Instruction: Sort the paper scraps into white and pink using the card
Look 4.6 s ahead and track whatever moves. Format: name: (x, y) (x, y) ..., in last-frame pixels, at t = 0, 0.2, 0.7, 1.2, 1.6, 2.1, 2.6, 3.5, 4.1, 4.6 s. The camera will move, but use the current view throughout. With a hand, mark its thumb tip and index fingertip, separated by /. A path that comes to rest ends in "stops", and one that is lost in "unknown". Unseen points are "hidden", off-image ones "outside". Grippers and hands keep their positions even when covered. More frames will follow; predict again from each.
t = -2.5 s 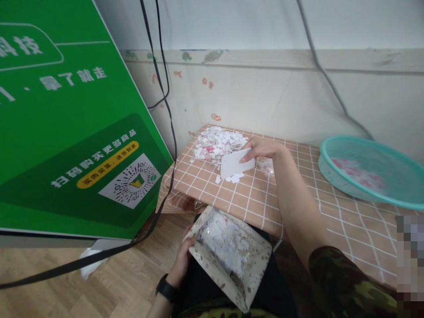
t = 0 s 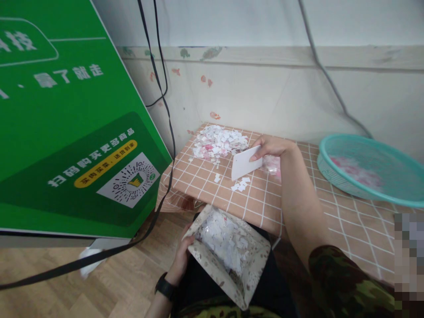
white card: (246, 163) (249, 169) (242, 154) (262, 185) (263, 189) (252, 209) (254, 194) (248, 191) (258, 185) (256, 202)
speckled rectangular tray: (229, 254) (229, 254) (228, 252) (228, 248) (226, 240) stops
small bunch of white paper scraps: (240, 185) (240, 187) (241, 185) (240, 187) (237, 194) (234, 201) (235, 196) (235, 196) (236, 193) (235, 200)
left hand: (192, 235)/(196, 225) (192, 235)/(196, 225) (193, 235)/(195, 224) (195, 232)/(198, 225) (195, 230)/(198, 225) (196, 230)/(198, 224) (196, 230)/(199, 226) (196, 230)/(199, 225) (196, 231)/(198, 229) (191, 227)/(192, 229)
right hand: (253, 162)/(247, 160) (255, 166)/(252, 164) (249, 157)/(247, 154) (266, 191)/(260, 184) (266, 198)/(262, 191) (264, 217)/(255, 209) (260, 199)/(260, 204) (253, 193)/(258, 202) (263, 188)/(266, 196) (262, 208)/(258, 207)

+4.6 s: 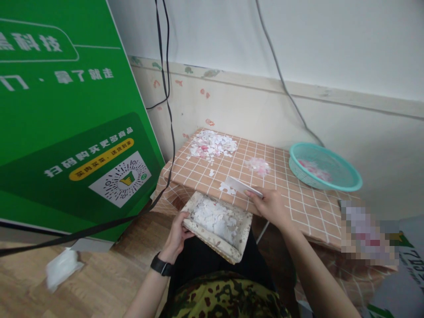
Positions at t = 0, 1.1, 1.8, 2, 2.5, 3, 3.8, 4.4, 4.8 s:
white card: (244, 188) (228, 167) (223, 164) (224, 166) (225, 160) (219, 161) (225, 167) (226, 191) (229, 182)
speckled rectangular tray: (217, 225) (211, 224) (211, 224) (211, 224) (211, 224) (211, 224) (210, 224) (208, 221) (208, 221)
left hand: (189, 213)/(189, 216) (182, 211)/(184, 213) stops
right hand: (248, 191)/(246, 193) (232, 169)/(232, 171) (227, 166)/(229, 170) (228, 165)/(229, 170) (227, 159)/(235, 166) (223, 161)/(226, 165) (228, 168)/(229, 173) (230, 195)/(224, 195) (232, 186)/(230, 186)

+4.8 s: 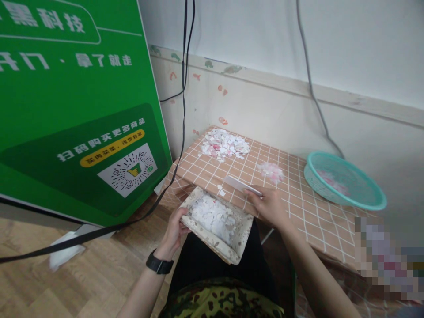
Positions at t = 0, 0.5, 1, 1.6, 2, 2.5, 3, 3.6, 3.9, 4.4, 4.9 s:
white card: (243, 186) (241, 186) (234, 156) (236, 153) (238, 153) (237, 155) (238, 155) (238, 155) (235, 157) (236, 167) (232, 189)
speckled rectangular tray: (217, 223) (217, 224) (235, 239) (237, 240) (237, 241) (237, 241) (237, 241) (238, 241) (231, 238) (215, 217) (214, 217)
left hand: (189, 209)/(189, 212) (189, 209)/(189, 211) (203, 219)/(206, 216) (204, 221)/(208, 215) (204, 220)/(209, 215) (204, 221)/(207, 216) (204, 221)/(207, 215) (204, 221)/(207, 215) (198, 218)/(201, 214) (188, 208)/(188, 211) (187, 207)/(187, 208)
right hand: (246, 190)/(243, 190) (245, 188)/(242, 189) (238, 157)/(239, 159) (239, 152)/(246, 155) (242, 153)/(246, 155) (240, 155)/(246, 158) (238, 155)/(244, 158) (240, 155)/(246, 157) (238, 157)/(240, 159) (240, 167)/(242, 174) (236, 190)/(229, 188)

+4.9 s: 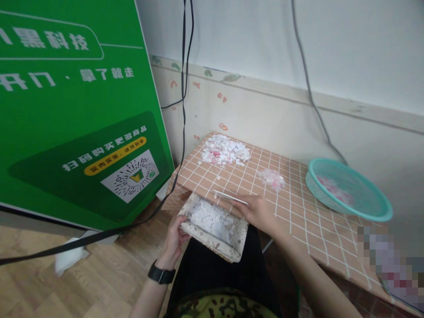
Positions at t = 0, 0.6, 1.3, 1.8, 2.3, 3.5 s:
white card: (231, 199) (227, 193) (251, 170) (245, 166) (240, 168) (226, 168)
speckled rectangular tray: (214, 226) (211, 224) (211, 225) (221, 234) (228, 243) (227, 244)
left hand: (187, 216)/(187, 216) (184, 216)/(184, 215) (185, 216)/(185, 213) (194, 225)/(194, 217) (198, 228)/(201, 220) (196, 228)/(199, 220)
right hand: (235, 200)/(228, 197) (236, 200)/(226, 193) (257, 174)/(255, 175) (250, 168)/(246, 171) (247, 168)/(243, 173) (229, 170)/(223, 172)

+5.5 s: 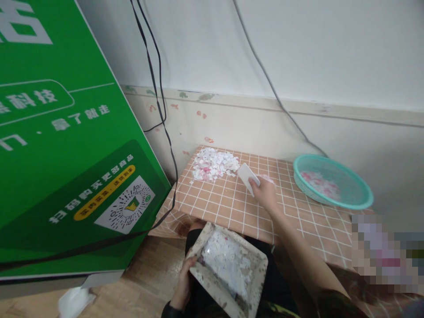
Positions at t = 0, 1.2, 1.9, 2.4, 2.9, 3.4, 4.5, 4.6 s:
white card: (248, 178) (246, 171) (243, 173) (242, 172) (241, 173) (240, 177) (241, 184) (240, 186)
right hand: (251, 179)/(251, 183) (248, 170)/(248, 176) (247, 171)/(249, 179) (247, 171)/(248, 178) (245, 172)/(246, 178) (245, 176)/(244, 180) (248, 183)/(253, 191) (249, 184)/(253, 192)

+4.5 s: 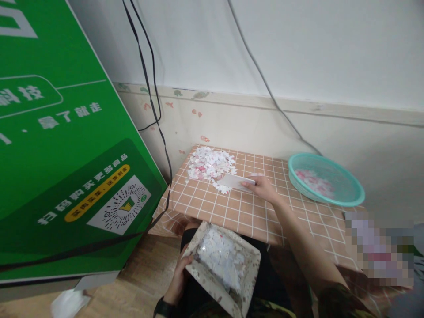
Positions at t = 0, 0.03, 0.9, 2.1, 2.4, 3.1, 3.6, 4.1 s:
white card: (237, 183) (235, 185) (246, 188) (247, 189) (246, 190) (249, 188) (250, 187) (247, 197)
left hand: (191, 255)/(197, 248) (191, 255)/(197, 248) (191, 255)/(195, 250) (191, 256)/(193, 257) (191, 255)/(193, 256) (191, 255)/(194, 255) stops
right hand: (243, 182)/(248, 189) (244, 183)/(249, 190) (252, 187)/(256, 195) (251, 188)/(254, 197) (250, 189)/(254, 197) (251, 185)/(253, 189) (254, 185)/(255, 189) (253, 195)/(258, 201)

